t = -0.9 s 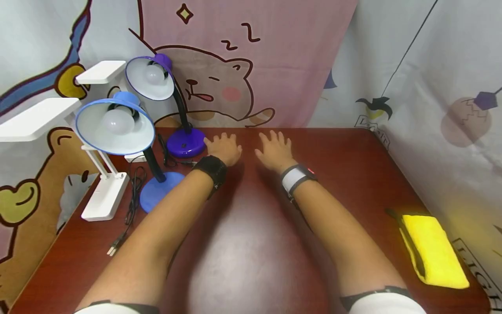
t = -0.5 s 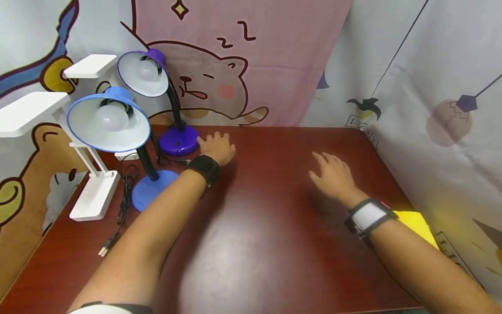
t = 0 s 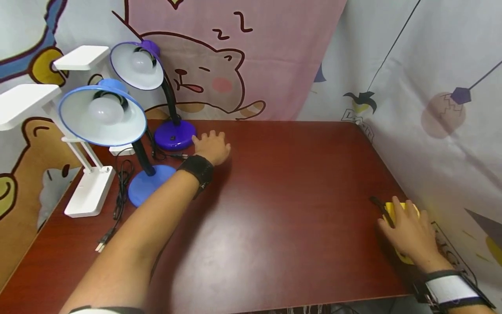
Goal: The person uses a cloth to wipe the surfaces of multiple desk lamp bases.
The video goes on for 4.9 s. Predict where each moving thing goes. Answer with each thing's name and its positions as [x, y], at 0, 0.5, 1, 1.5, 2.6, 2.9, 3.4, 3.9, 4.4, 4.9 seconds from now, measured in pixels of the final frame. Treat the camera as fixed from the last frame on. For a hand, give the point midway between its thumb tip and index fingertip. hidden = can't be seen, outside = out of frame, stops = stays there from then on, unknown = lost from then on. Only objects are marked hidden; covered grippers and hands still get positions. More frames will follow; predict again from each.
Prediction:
yellow cloth with dark trim: [400, 225] [384, 216] [336, 200] [334, 197] [323, 193] [321, 190] [269, 164] [265, 181] [266, 186] [275, 165]
blue gooseneck desk lamp: [137, 146] [137, 146] [138, 145] [137, 145] [246, 143] [259, 139] stops
left hand: [225, 139] [223, 151] [161, 179] [144, 179] [239, 173] [250, 168] stops
right hand: [389, 209] [370, 212] [332, 206] [333, 205] [322, 201] [322, 196] [270, 166] [261, 190] [263, 196] [271, 166]

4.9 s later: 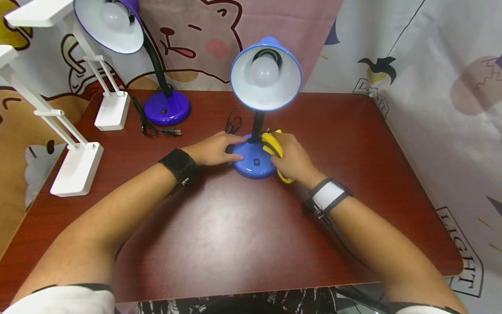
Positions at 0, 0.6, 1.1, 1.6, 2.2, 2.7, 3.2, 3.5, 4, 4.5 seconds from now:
yellow cloth with dark trim: [276, 150] [275, 151] [276, 170] [249, 157] [221, 118] [232, 145] [235, 146] [238, 153] [194, 125] [186, 125]
left hand: [244, 148] [244, 148] [243, 148] [248, 159] [221, 113] [240, 138] [241, 144] [246, 157] [193, 115] [182, 114]
right hand: [272, 147] [271, 147] [272, 166] [245, 148] [263, 150] [257, 163] [256, 162] [257, 168] [228, 163] [207, 162]

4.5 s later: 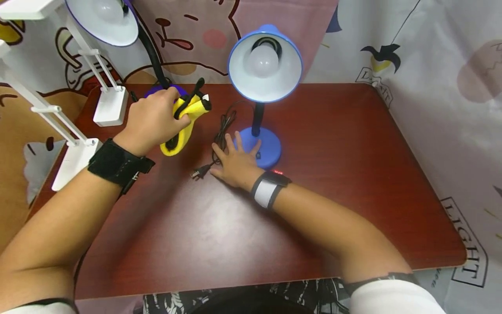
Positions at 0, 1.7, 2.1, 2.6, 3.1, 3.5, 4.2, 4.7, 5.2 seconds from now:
yellow cloth with dark trim: [184, 120] [201, 126] [245, 136] [258, 140] [280, 145] [278, 148] [256, 137] [242, 140] [241, 142]
blue gooseneck desk lamp: [260, 107] [384, 67] stops
purple gooseneck desk lamp: [149, 46] [149, 46] [149, 46] [149, 46] [151, 47] [191, 66] [238, 102] stops
left hand: [180, 108] [199, 116] [242, 122] [202, 105] [168, 104] [201, 124] [239, 151] [225, 133] [226, 131]
right hand: [207, 157] [306, 102] [248, 123] [263, 125] [285, 131] [281, 133] [256, 132] [240, 140] [242, 141]

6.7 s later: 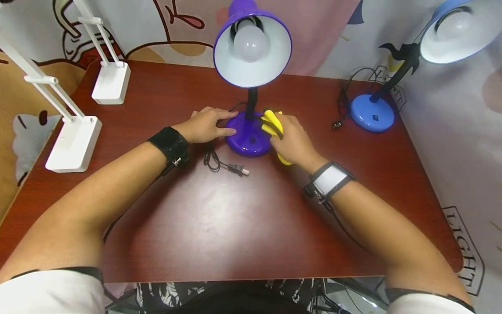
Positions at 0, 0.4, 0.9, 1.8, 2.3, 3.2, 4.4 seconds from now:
yellow cloth with dark trim: [275, 131] [269, 135] [272, 136] [216, 103] [236, 132] [183, 98] [190, 106]
purple gooseneck desk lamp: [253, 92] [253, 92] [253, 92] [254, 92] [253, 91] [254, 92] [328, 60]
right hand: [272, 126] [269, 136] [269, 127] [257, 133] [255, 145] [236, 142] [285, 112]

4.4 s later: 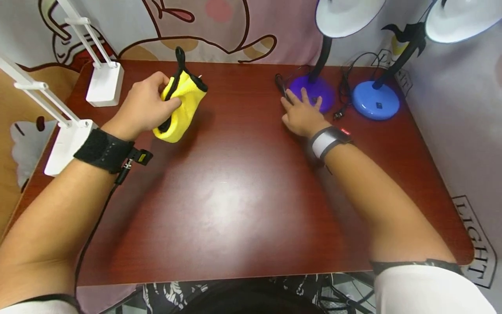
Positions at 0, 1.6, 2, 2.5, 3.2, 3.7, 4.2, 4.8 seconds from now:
yellow cloth with dark trim: [181, 105] [273, 110] [280, 111] [279, 116] [264, 122] [249, 128] [247, 144] [250, 154]
purple gooseneck desk lamp: [325, 47] [341, 39] stops
white folding desk lamp: [77, 22] [76, 21] [78, 23] [142, 37] [252, 79] stops
left hand: [172, 92] [129, 79] [121, 91] [169, 107] [256, 145] [235, 112] stops
right hand: [282, 105] [276, 99] [283, 101] [280, 106] [267, 120] [251, 123] [248, 148] [250, 157]

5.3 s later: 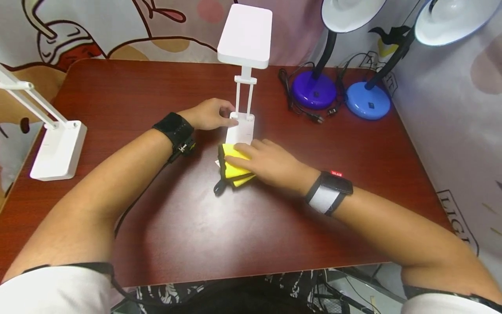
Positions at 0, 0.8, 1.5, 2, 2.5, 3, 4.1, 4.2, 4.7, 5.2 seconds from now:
yellow cloth with dark trim: [236, 165] [261, 147] [268, 148] [270, 150] [246, 138] [224, 129] [220, 138] [222, 144] [223, 142] [204, 100]
left hand: [235, 117] [233, 118] [235, 117] [235, 118] [221, 112] [216, 112] [224, 131] [227, 138] [226, 135] [203, 89]
right hand: [239, 163] [258, 143] [268, 130] [269, 134] [248, 120] [225, 109] [238, 147] stops

